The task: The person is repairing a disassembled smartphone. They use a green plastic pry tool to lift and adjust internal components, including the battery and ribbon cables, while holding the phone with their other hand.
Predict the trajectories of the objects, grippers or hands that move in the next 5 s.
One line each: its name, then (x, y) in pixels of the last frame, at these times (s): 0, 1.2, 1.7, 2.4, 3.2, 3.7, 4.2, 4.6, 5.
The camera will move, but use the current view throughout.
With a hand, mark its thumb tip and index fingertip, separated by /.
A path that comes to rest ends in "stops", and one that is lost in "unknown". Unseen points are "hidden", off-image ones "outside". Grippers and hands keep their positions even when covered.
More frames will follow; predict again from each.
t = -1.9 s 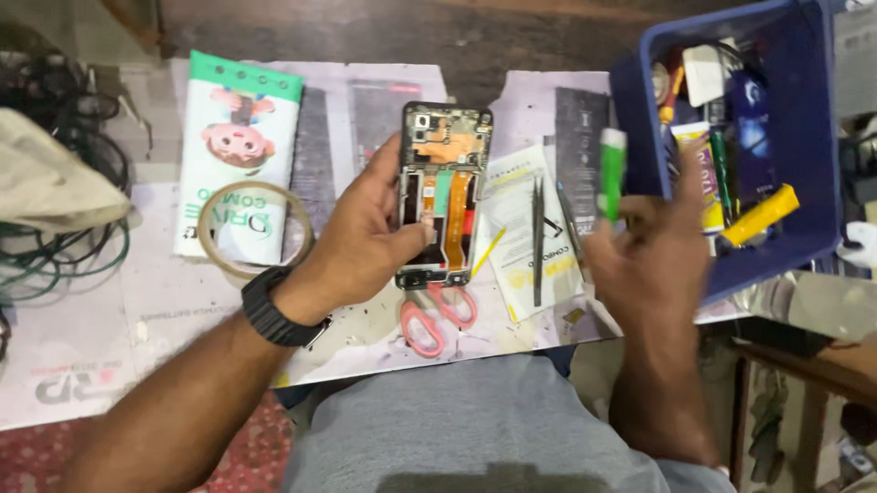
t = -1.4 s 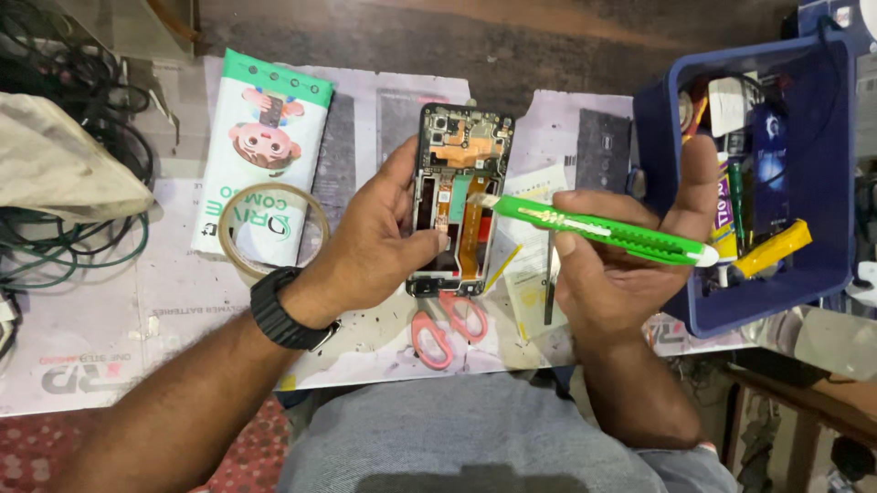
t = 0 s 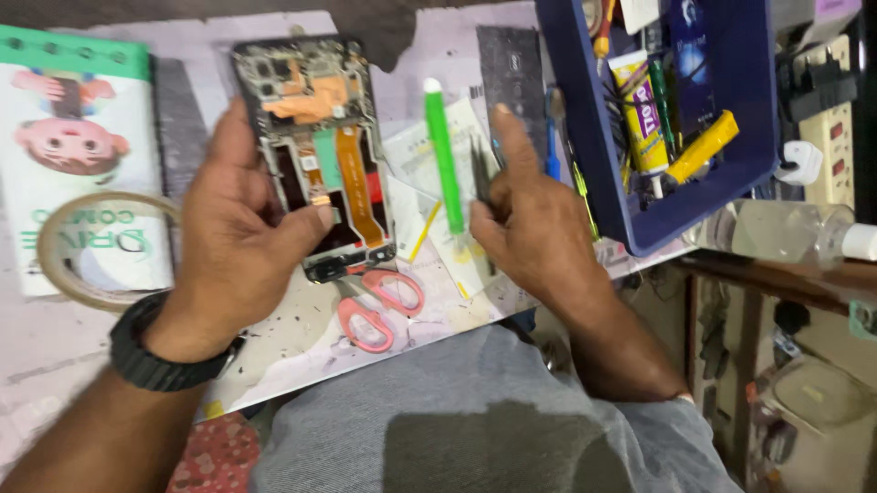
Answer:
disassembled smartphone: (318, 159) (354, 161) (353, 160) (357, 167) (357, 165) (359, 168) (354, 164) stops
dark metal tweezers: (484, 200) (418, 157) (416, 156) (398, 147) (398, 178) (405, 186) (404, 188) (441, 181) (487, 163)
left hand: (323, 210)/(290, 80) (338, 206)/(307, 71) (342, 203)/(300, 73) (343, 214)/(318, 81) (344, 212)/(320, 78) (344, 212)/(323, 81) (339, 212)/(315, 80) (335, 197)/(309, 80) (335, 180)/(313, 85)
right hand: (480, 208)/(517, 110) (425, 161)/(461, 79) (422, 158)/(457, 78) (421, 150)/(442, 87) (419, 173)/(434, 118) (423, 188)/(440, 121) (424, 188)/(444, 121) (454, 178)/(489, 119) (495, 179)/(541, 87)

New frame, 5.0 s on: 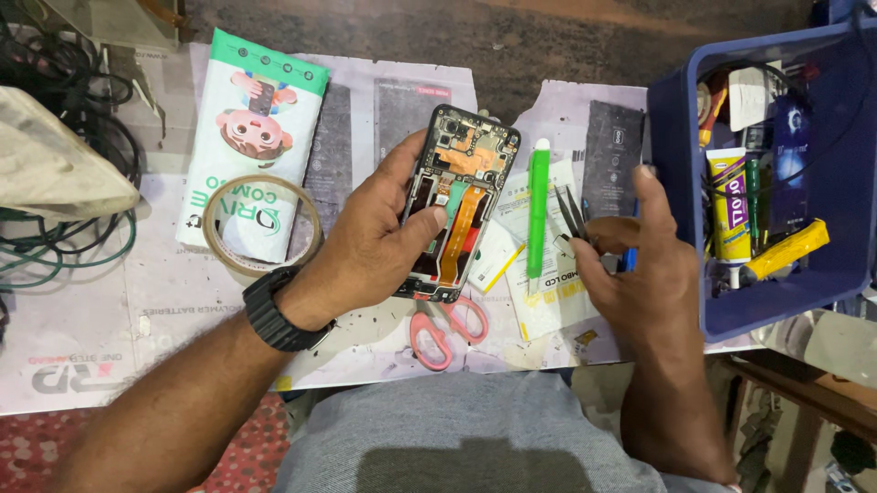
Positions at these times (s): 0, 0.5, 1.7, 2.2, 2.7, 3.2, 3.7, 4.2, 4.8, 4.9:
left hand: (439, 214)/(442, 131) (440, 206)/(449, 138) (432, 201)/(443, 133) (437, 198)/(446, 133) (439, 196)/(447, 132) (437, 201)/(444, 132) (434, 204)/(445, 137) (432, 206)/(446, 140) (441, 202)/(448, 139) (440, 203)/(447, 140)
right hand: (577, 243)/(647, 172) (544, 230)/(631, 146) (460, 184)/(567, 54) (465, 183)/(568, 63) (466, 186)/(562, 55) (464, 184)/(557, 56) (459, 193)/(550, 61) (457, 197)/(545, 65) (464, 197)/(546, 65) (469, 193)/(557, 65)

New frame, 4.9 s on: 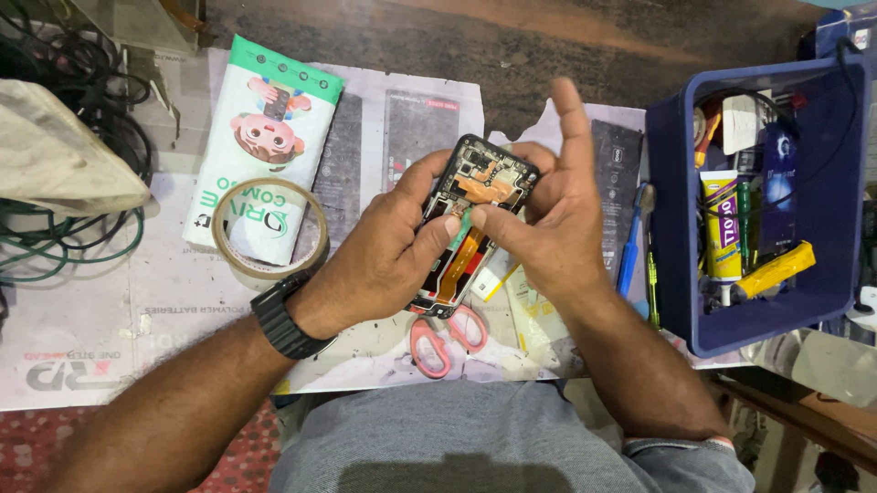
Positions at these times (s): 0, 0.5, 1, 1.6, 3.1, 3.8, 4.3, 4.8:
green plastic utility knife: hidden (538, 230) (538, 230) (538, 223) (590, 204) (583, 188) (578, 187) (576, 183)
right hand: (479, 207)/(569, 87) (639, 218)/(764, 153) (573, 273)/(616, 212) (531, 251)/(594, 167) (560, 211)/(671, 135) (559, 197)/(638, 123) (557, 194)/(634, 116) (559, 191)/(626, 114)

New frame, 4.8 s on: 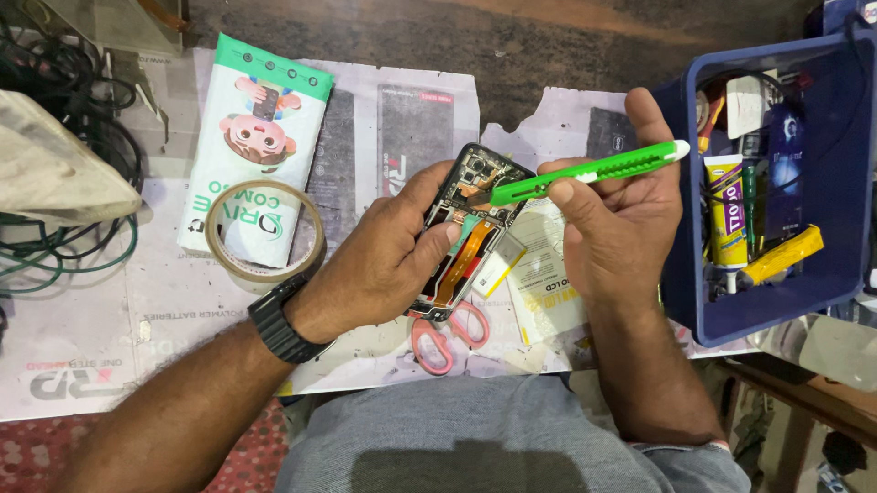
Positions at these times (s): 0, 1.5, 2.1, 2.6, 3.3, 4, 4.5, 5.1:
green plastic utility knife: (581, 173) (539, 290) stops
left hand: (452, 226)/(469, 160) (445, 218)/(442, 215) (443, 217)/(424, 220) (441, 211)/(437, 205) (445, 223)/(434, 213) (449, 227)/(433, 220) (447, 229)/(429, 218) (446, 224)/(426, 219)
right hand: (564, 182)/(632, 98) (561, 251)/(637, 153) (463, 245)/(554, 109) (454, 228)/(560, 111) (474, 211)/(540, 98) (476, 214)/(549, 101) (475, 215)/(539, 87) (468, 213)/(523, 82)

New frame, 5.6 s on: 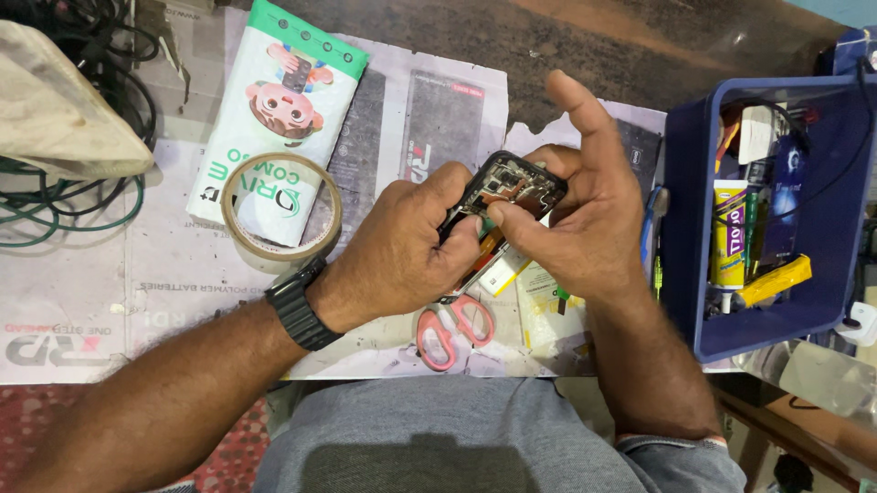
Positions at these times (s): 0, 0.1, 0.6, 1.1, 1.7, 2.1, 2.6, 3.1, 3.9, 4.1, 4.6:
disassembled smartphone: (496, 222) (493, 222) (490, 228) (489, 228) (489, 232) (489, 230) (479, 213) (480, 214) (492, 211) stops
left hand: (472, 221)/(454, 206) (470, 222)/(452, 207) (472, 218)/(455, 212) (472, 211)/(449, 212) (475, 207)/(459, 216) (476, 205)/(456, 209) (459, 192)/(480, 174) (463, 194)/(484, 173) (470, 194)/(491, 176) (468, 198)/(488, 182) (472, 201)/(487, 183)
right hand: (496, 205)/(562, 86) (494, 206)/(562, 88) (493, 210)/(568, 84) (494, 208)/(568, 82) (497, 211)/(566, 77) (501, 206)/(570, 67) (491, 198)/(594, 105) (492, 198)/(590, 108) (513, 193)/(627, 92) (511, 201)/(625, 99) (506, 195)/(615, 90)

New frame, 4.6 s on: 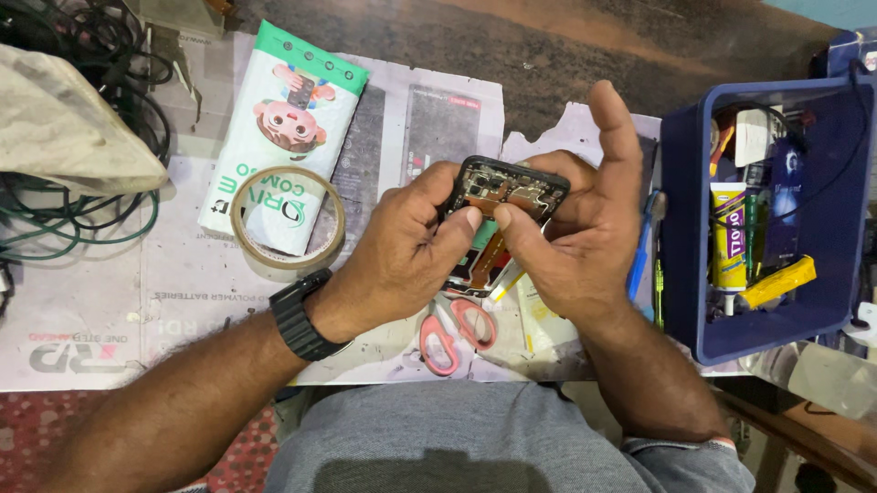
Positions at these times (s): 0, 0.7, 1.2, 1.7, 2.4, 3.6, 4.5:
right hand: (505, 206)/(608, 105) (494, 208)/(607, 95) (494, 209)/(599, 99) (500, 212)/(595, 101) (496, 215)/(600, 104) (496, 225)/(595, 108) (493, 229)/(596, 111)

